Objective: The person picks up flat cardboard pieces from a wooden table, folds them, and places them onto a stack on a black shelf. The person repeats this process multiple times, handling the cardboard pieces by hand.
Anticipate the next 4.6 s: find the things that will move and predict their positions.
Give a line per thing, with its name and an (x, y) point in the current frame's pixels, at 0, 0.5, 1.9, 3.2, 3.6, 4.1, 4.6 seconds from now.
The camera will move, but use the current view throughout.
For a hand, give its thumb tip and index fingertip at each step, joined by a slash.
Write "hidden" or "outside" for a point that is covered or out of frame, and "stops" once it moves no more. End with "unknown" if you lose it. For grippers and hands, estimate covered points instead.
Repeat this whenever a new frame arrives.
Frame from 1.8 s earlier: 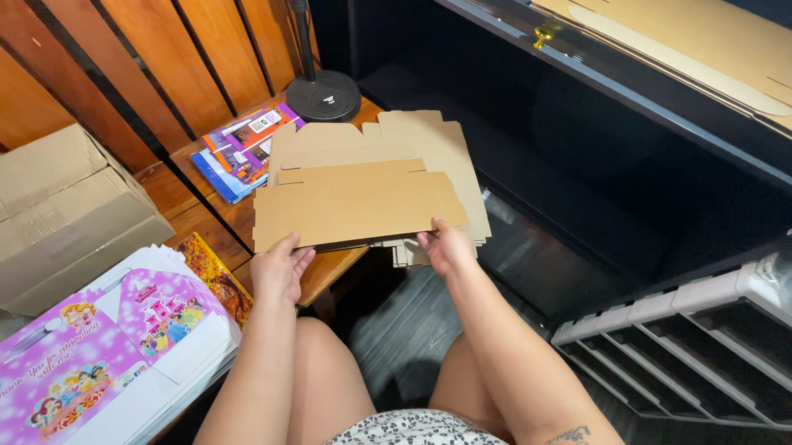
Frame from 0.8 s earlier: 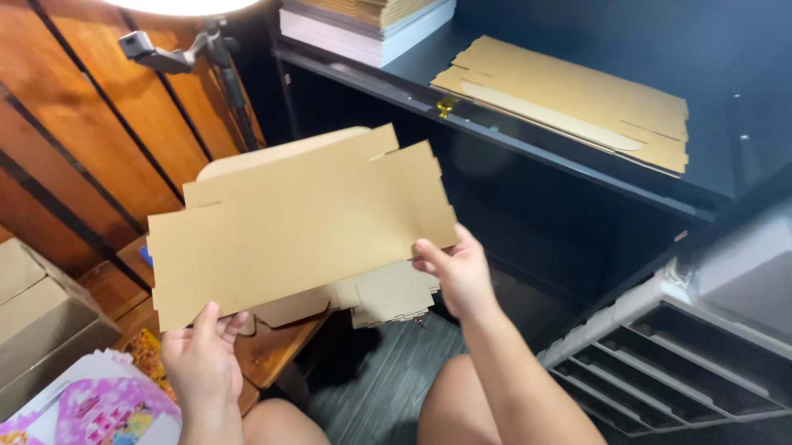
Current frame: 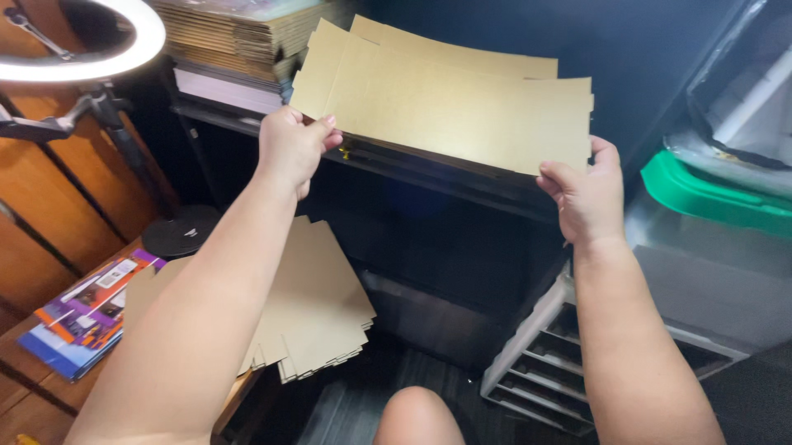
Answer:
brown cardboard box blank: (445, 99) (445, 109) (446, 132) stops
left hand: (326, 115)/(321, 117) (348, 109)/(338, 108) (355, 129)/(344, 127) (280, 236)/(263, 226) (201, 367)/(191, 358) (212, 391)/(198, 371) (161, 402)/(132, 397)
right hand: (544, 163)/(577, 140) (530, 157)/(534, 144) (531, 169)/(531, 163) (517, 185)/(522, 179) (377, 267)/(375, 263) (253, 367)/(250, 341) (254, 374)/(252, 342)

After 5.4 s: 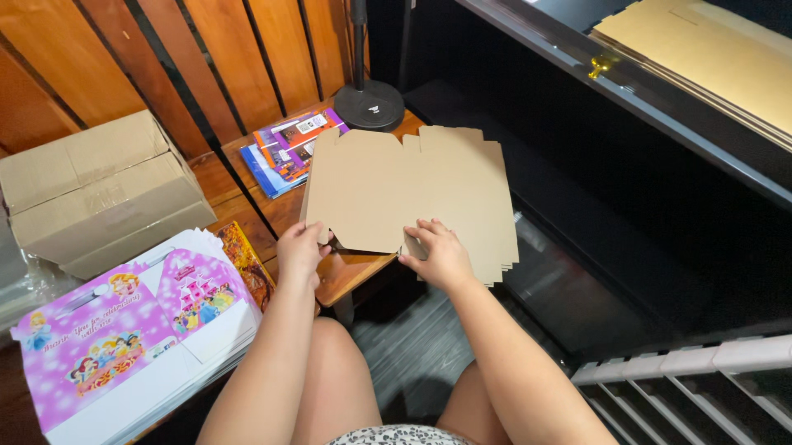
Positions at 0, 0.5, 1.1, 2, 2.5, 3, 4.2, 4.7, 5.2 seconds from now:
brown cardboard box blank: (408, 198) (411, 192) (440, 186) (473, 197) (481, 196) (478, 200) (428, 201) (423, 208) (411, 193)
left hand: (322, 223)/(312, 222) (325, 189)/(320, 183) (451, 149)/(438, 138) (444, 233)/(432, 231) (451, 224)/(442, 222) (431, 218)/(430, 188) (380, 211)/(371, 199) (364, 213)/(357, 210) (336, 197)/(325, 189)
right hand: (402, 259)/(407, 231) (409, 249)/(417, 227) (500, 195)/(484, 192) (526, 235)/(528, 228) (536, 236)/(539, 230) (525, 233)/(532, 221) (485, 237)/(502, 225) (493, 240)/(507, 228) (500, 236)/(508, 217)

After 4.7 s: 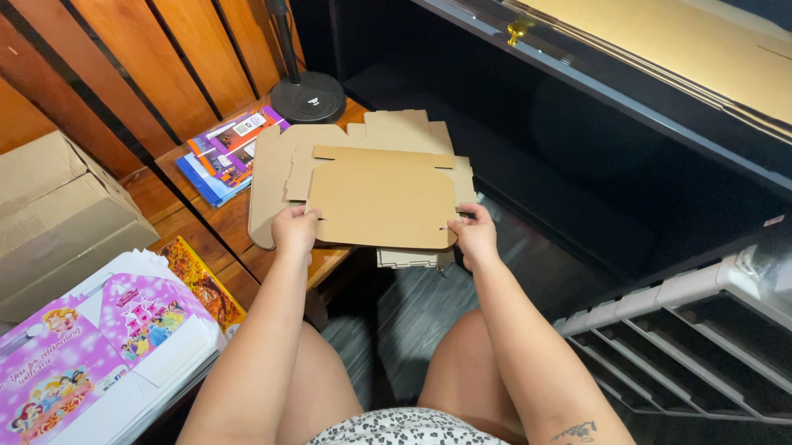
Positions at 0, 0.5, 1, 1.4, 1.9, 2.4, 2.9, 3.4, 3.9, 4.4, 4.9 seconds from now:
brown cardboard box blank: (381, 198) (366, 184) (561, 56) outside outside outside (739, 8) (739, 8) (733, 10) (736, 7) (709, 49)
left hand: (317, 211)/(310, 209) (280, 199)/(268, 192) (384, 48)/(342, 22) outside outside outside outside outside outside outside outside
right hand: (450, 220)/(462, 206) (449, 215)/(454, 195) (692, 139)/(710, 102) outside outside outside (791, 73)/outside (786, 80)/outside (778, 81)/outside (775, 84)/outside outside

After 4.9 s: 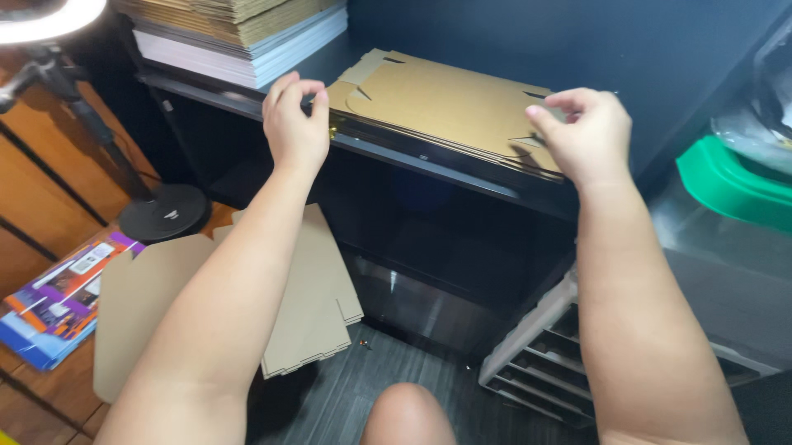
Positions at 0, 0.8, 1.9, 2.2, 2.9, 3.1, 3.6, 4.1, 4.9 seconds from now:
brown cardboard box blank: (282, 297) (282, 297) (282, 297) (282, 297) (282, 297) (177, 318) (160, 325) (87, 327) (108, 335)
left hand: (320, 94)/(324, 92) (222, 361)/(213, 339) (222, 375)/(214, 342) (224, 376)/(216, 344) (223, 378)/(217, 345) (224, 377)/(216, 345) (223, 376)/(213, 343) (108, 357)/(127, 339) (143, 376)/(133, 372)
right hand: (530, 109)/(545, 105) (324, 282)/(323, 275) (271, 381)/(273, 327) (362, 309)/(363, 297) (365, 312)/(366, 307) (365, 311)/(366, 307) (366, 274)/(344, 289) (235, 275)/(205, 287) (242, 298)/(247, 294)

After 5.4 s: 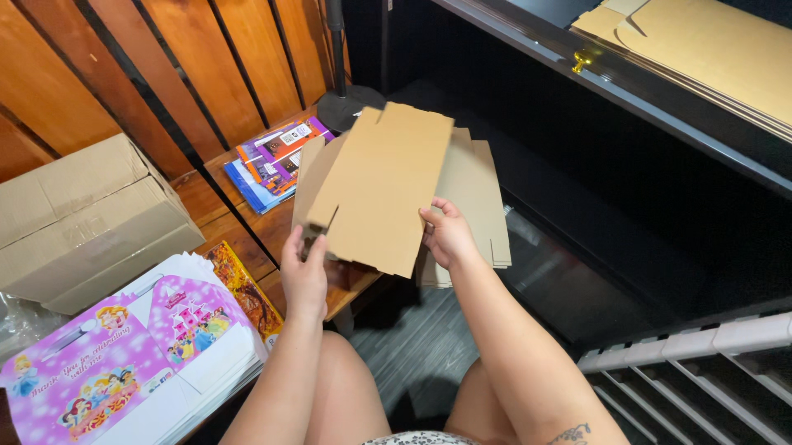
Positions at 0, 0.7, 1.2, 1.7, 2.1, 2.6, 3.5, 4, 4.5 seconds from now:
brown cardboard box blank: (380, 189) (404, 215) (393, 216) (392, 189) (465, 121) outside (759, 22) (743, 41) (731, 54)
left hand: (323, 234)/(297, 227) (345, 250)/(333, 245) (322, 245)/(315, 245) (304, 246)/(301, 242) (339, 208)/(329, 184) (577, 23)/(574, 26) outside/(605, 2) (617, 13)/(612, 6) (612, 23)/(591, 24)
right hand: (422, 210)/(426, 200) (427, 236)/(441, 231) (470, 232)/(481, 234) (486, 215)/(490, 201) (621, 183)/(638, 147) outside outside outside outside

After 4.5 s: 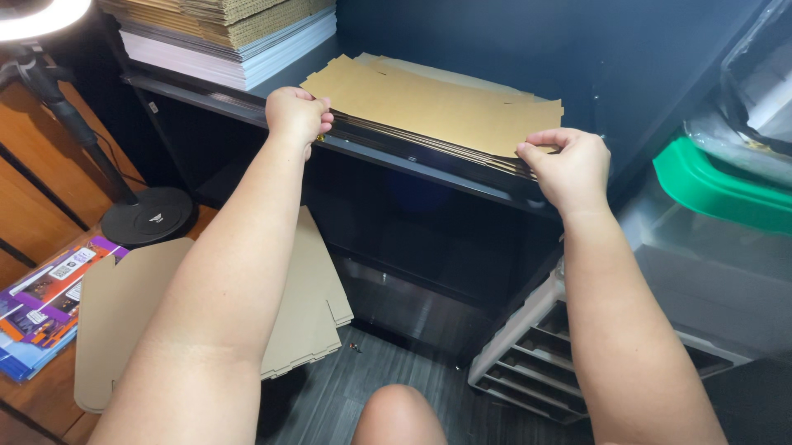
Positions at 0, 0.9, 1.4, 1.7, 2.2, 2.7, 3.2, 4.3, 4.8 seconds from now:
brown cardboard box blank: (282, 303) (282, 303) (282, 303) (282, 303) (282, 303) (282, 303) (282, 303) (282, 303) (181, 310)
left hand: (324, 101)/(313, 103) (309, 103)/(268, 101) (202, 294)/(191, 284) (149, 369)/(138, 360) (183, 378)/(175, 355) stops
right hand: (532, 148)/(535, 139) (531, 150)/(535, 148) (428, 202)/(429, 194) (341, 257)/(340, 253) (236, 347)/(231, 325) (221, 355)/(223, 329) (283, 319)/(280, 311) (349, 303)/(352, 301) (344, 302)/(347, 290)

